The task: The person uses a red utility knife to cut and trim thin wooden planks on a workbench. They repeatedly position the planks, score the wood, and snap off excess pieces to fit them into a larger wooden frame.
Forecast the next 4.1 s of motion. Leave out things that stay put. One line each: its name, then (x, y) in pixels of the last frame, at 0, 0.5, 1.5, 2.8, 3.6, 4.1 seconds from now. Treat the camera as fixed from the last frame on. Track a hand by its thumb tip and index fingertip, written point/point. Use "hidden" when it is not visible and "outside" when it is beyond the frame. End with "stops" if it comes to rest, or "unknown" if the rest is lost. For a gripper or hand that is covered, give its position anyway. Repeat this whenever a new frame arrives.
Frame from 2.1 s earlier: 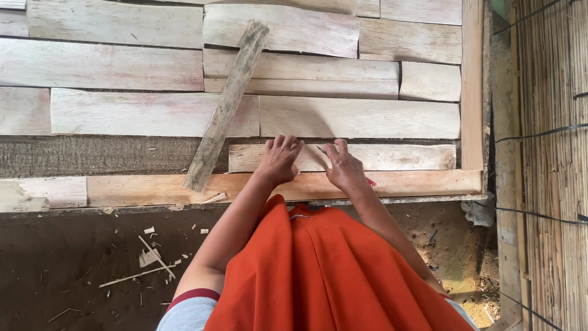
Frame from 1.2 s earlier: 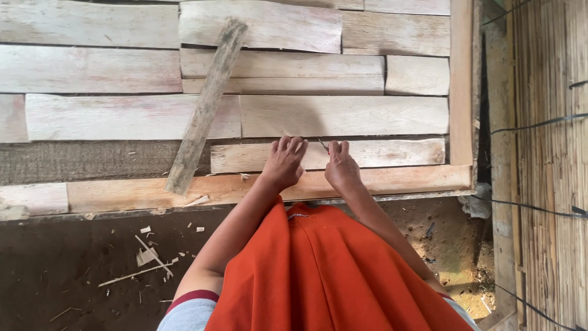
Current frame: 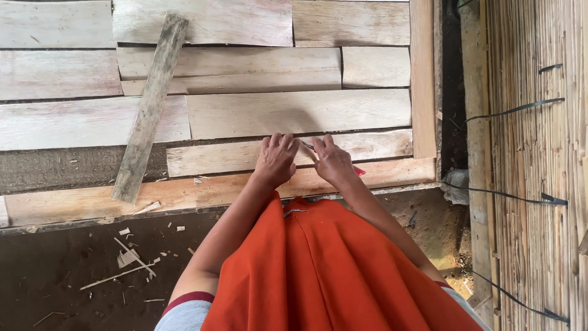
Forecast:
red utility knife: (333, 159) (334, 158) (326, 153) (344, 124) (338, 105) (338, 106)
left hand: (290, 166)/(295, 143) (290, 166)/(295, 144) (291, 167)/(295, 146) (294, 139)/(292, 119) (282, 111)/(269, 90) (282, 114)/(269, 91)
right hand: (318, 164)/(314, 143) (317, 163)/(313, 139) (316, 164)/(312, 139) (333, 127)/(335, 116) (316, 119)/(324, 94) (317, 120)/(325, 96)

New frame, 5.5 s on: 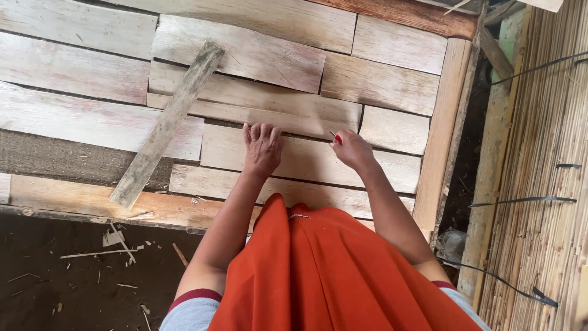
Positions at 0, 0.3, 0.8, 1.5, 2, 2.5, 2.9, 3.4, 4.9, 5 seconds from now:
red utility knife: (338, 140) (338, 139) (338, 142) (346, 163) (346, 164) (347, 164) (345, 138) (333, 114) stops
left hand: (284, 142)/(278, 133) (283, 141)/(278, 135) (286, 143)/(283, 132) (301, 160)/(294, 135) (300, 160)/(294, 134) (301, 160)/(294, 135) (298, 138)/(292, 113) (283, 104)/(270, 85) (287, 109)/(268, 85) (285, 113)/(264, 87)
right hand: (333, 145)/(335, 146) (334, 145)/(335, 146) (331, 153)/(337, 140) (326, 166)/(333, 144) (327, 166)/(333, 143) (327, 166)/(334, 143) (335, 139)/(347, 130) (329, 116)/(333, 115) (329, 118)/(332, 116) (326, 118)/(335, 112)

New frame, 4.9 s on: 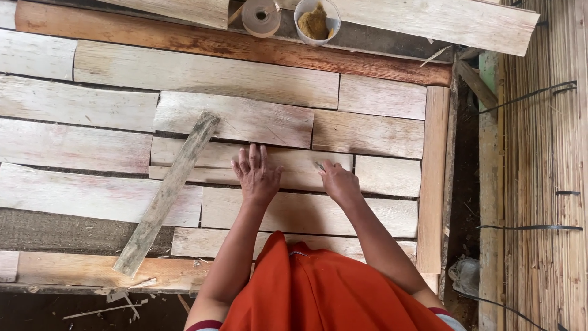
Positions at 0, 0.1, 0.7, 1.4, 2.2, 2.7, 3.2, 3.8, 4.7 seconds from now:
red utility knife: (323, 170) (326, 167) (327, 161) (339, 165) (428, 177) (426, 176) (426, 175) (430, 172) (404, 121)
left hand: (282, 168)/(263, 148) (280, 172)/(259, 150) (277, 179)/(256, 156) (291, 170)/(287, 153) (357, 171)/(353, 171) (356, 171)/(350, 175) (356, 172)/(347, 175) (358, 172)/(351, 172) (355, 130)/(346, 108)
right hand: (322, 174)/(326, 172) (319, 174)/(328, 167) (318, 173)/(330, 159) (335, 172)/(342, 164) (415, 181)/(427, 174) (415, 182)/(423, 175) (416, 182)/(425, 174) (418, 182)/(426, 174) (392, 129)/(399, 116)

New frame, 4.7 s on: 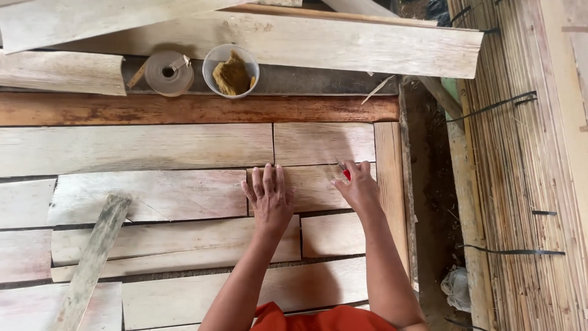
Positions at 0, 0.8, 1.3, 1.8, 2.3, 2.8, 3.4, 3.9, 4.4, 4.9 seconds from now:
red utility knife: (347, 173) (347, 173) (346, 173) (347, 174) (360, 194) (355, 245) (359, 258) (360, 257) (360, 254) (352, 263)
left hand: (293, 189)/(279, 168) (293, 190)/(278, 168) (294, 190)/(278, 169) (293, 191)/(278, 168) (301, 212)/(290, 188) (314, 267)/(310, 237) (309, 260)/(307, 234) (302, 254)/(303, 228) (301, 250)/(302, 224) (285, 269)/(284, 244)
right hand: (334, 184)/(342, 167) (334, 184)/(341, 166) (334, 184)/(342, 166) (334, 185)/(342, 168) (349, 202)/(355, 189) (346, 256)/(349, 232) (343, 263)/(343, 236) (343, 261)/(345, 235) (344, 258)/(347, 233) (340, 269)/(344, 247)

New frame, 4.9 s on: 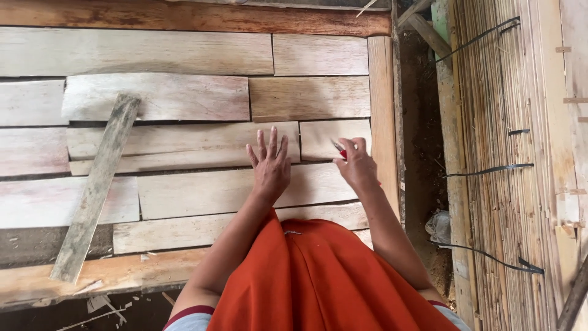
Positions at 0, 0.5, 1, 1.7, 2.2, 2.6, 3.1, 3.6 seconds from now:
red utility knife: (347, 156) (308, 200) (308, 200) (289, 212) (252, 199) (167, 189) (112, 177) (187, 119)
weathered gray wooden slat: (96, 188) (96, 188) (96, 188) (96, 188) (96, 188) (114, 184) (114, 182) (137, 196)
left hand: (287, 161)/(286, 137) (264, 204)/(259, 184) (259, 208)/(251, 187) (245, 219)/(236, 217) (193, 211)/(184, 202) (117, 201)/(84, 181) (97, 203)/(84, 179) (122, 178)/(124, 165)
right hand: (336, 162)/(340, 143) (296, 203)/(292, 185) (295, 202)/(291, 184) (276, 216)/(273, 199) (248, 206)/(247, 190) (160, 196)/(160, 182) (107, 169)/(104, 163) (179, 124)/(190, 113)

